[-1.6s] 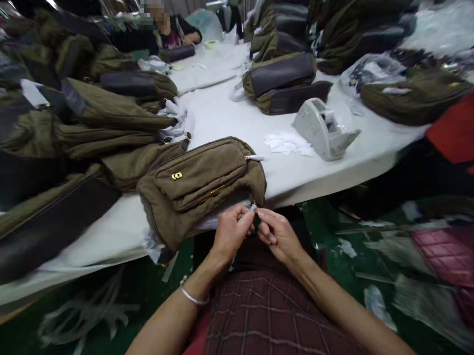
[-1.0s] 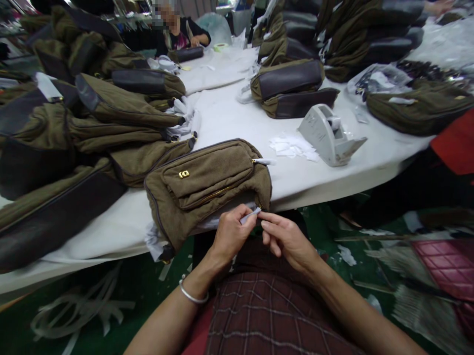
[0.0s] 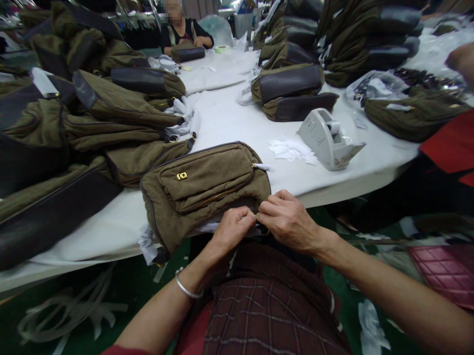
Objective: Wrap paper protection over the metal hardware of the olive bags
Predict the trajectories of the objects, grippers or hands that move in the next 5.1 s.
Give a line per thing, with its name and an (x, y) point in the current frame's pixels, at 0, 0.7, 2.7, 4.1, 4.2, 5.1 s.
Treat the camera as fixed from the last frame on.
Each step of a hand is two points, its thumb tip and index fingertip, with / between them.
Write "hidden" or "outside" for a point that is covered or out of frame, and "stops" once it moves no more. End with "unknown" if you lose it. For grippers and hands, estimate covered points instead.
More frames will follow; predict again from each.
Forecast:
olive shoulder bag: (205, 187) (205, 189) (429, 96) stops
olive shoulder bag: (124, 101) (124, 101) (124, 101) (67, 62) (82, 70) (198, 165)
left hand: (254, 218)/(250, 227) (256, 213)/(254, 225) (234, 242)/(238, 242) outside outside (174, 195)/(172, 186)
right hand: (259, 216)/(264, 221) (258, 215)/(252, 215) (267, 109)/(268, 109) (240, 158)/(235, 156) (240, 158)/(236, 156) (249, 143)/(249, 136)

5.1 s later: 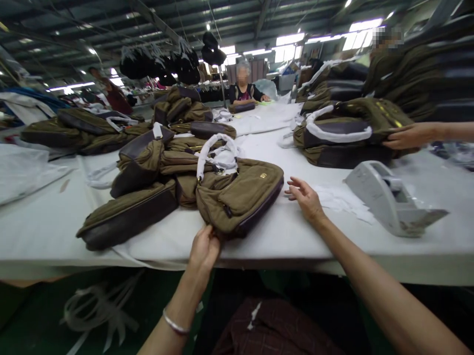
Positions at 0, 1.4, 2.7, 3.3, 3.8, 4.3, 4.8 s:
olive shoulder bag: (238, 197) (256, 224) (253, 234) (258, 233) (257, 222) (260, 224) (260, 225)
white paper piece: hidden (359, 208) (352, 190) (282, 238) (222, 280) (221, 276) (218, 271)
left hand: (219, 221)/(218, 213) (244, 265)/(252, 269) (233, 263)/(235, 258) (229, 260)/(233, 258) (229, 283)/(225, 275) (218, 277)/(221, 284) (218, 276)/(220, 282)
right hand: (291, 187)/(290, 178) (369, 209)/(362, 208) (350, 181)/(348, 183) (292, 230)/(291, 230) (227, 272)/(228, 275) (237, 269)/(233, 266) (237, 260)/(236, 264)

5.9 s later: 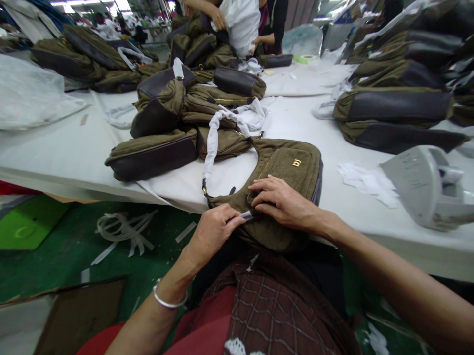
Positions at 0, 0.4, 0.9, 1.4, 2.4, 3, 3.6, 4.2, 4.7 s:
left hand: (244, 220)/(243, 223) (255, 219)/(254, 218) (250, 210)/(245, 217) (253, 212)/(252, 214) (247, 211)/(248, 208) (246, 210)/(245, 210) (248, 212)/(242, 210) (258, 221)/(250, 228) (255, 218)/(247, 224)
right hand: (257, 207)/(254, 209) (268, 197)/(261, 198) (265, 204)/(258, 201) (260, 210)/(254, 209) (252, 211)/(256, 209) (253, 208)/(256, 211) (254, 213)/(254, 216) (260, 219)/(255, 221) (342, 199)/(337, 196)

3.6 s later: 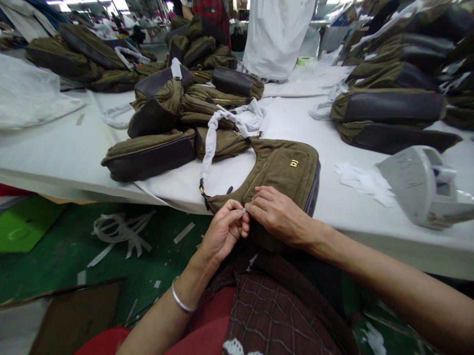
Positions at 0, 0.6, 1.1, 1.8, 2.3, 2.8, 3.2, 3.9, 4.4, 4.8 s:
olive shoulder bag: (281, 183) (282, 185) (277, 191) (274, 190) (274, 190) (274, 192) (278, 190) (277, 186) stops
white paper piece: (244, 211) (249, 218) (251, 216) (254, 214) (253, 214) (253, 215) (255, 216) (256, 221) stops
clear tape strip: hidden hidden hidden (470, 194) outside outside (305, 213) (256, 222) stops
left hand: (246, 212)/(240, 210) (256, 221)/(248, 228) (253, 218)/(245, 224) (261, 219)/(248, 226) (260, 220)/(249, 226) (258, 219)/(247, 224) (256, 221)/(251, 227) (256, 225)/(252, 230) stops
right hand: (253, 213)/(253, 216) (258, 219)/(254, 221) (339, 199)/(334, 195) (469, 190)/(467, 197) outside (473, 230)/outside (313, 213)/(314, 218) (254, 222)/(264, 232) (252, 220)/(268, 233) (255, 227)/(264, 233)

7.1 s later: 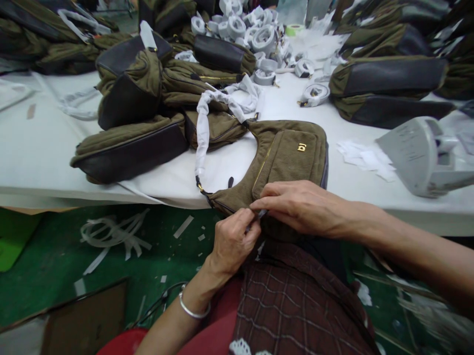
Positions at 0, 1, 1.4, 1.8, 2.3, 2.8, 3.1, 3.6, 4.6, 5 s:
olive shoulder bag: (287, 168) (288, 166) (287, 164) (287, 166) (287, 170) (288, 168) (291, 166) (284, 177) (296, 148) (299, 151)
white paper piece: (261, 213) (264, 212) (254, 214) (265, 208) (258, 205) (254, 215) (254, 214) (329, 171) stops
left hand: (253, 219)/(258, 225) (255, 217)/(257, 227) (255, 216)/(255, 224) (264, 212)/(260, 218) (258, 210)/(256, 216) (258, 212)/(250, 223) (261, 213)/(258, 222) (228, 180)/(233, 181) (287, 214)/(290, 211) (294, 203)/(298, 200)
right hand: (272, 213)/(254, 210) (270, 206)/(271, 212) (273, 215)/(275, 217) (278, 218)/(275, 221) (276, 225)/(269, 222) (262, 211)/(259, 210) (268, 210)/(255, 204) (294, 213)/(282, 199) (341, 142)/(335, 141) (376, 155)/(376, 154)

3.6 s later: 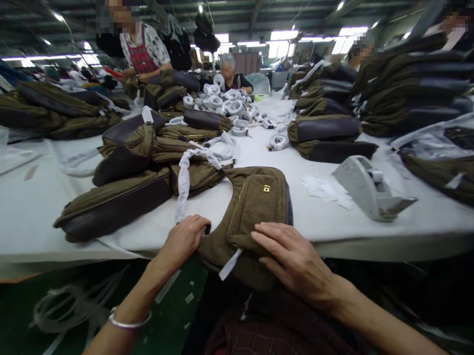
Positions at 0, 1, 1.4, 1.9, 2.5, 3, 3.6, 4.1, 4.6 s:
olive shoulder bag: (252, 217) (264, 188) (266, 191) (268, 190) (264, 188) (263, 186) (263, 183) stops
white paper piece: hidden hidden hidden (329, 190) (326, 208) (255, 245) (245, 231) (258, 232) (258, 232)
left hand: (206, 223)/(212, 223) (265, 254)/(269, 249) (272, 240)/(275, 236) (273, 229)/(276, 230) (267, 227)/(270, 226) (254, 239)/(253, 243) (245, 233)/(243, 238) (253, 231)/(255, 235) (252, 231)/(254, 233)
right hand: (261, 252)/(249, 239) (299, 180)/(296, 179) (334, 187)/(335, 186) (332, 192)/(334, 190) (325, 211)/(323, 221) (266, 246)/(263, 246) (267, 225)/(265, 228) stops

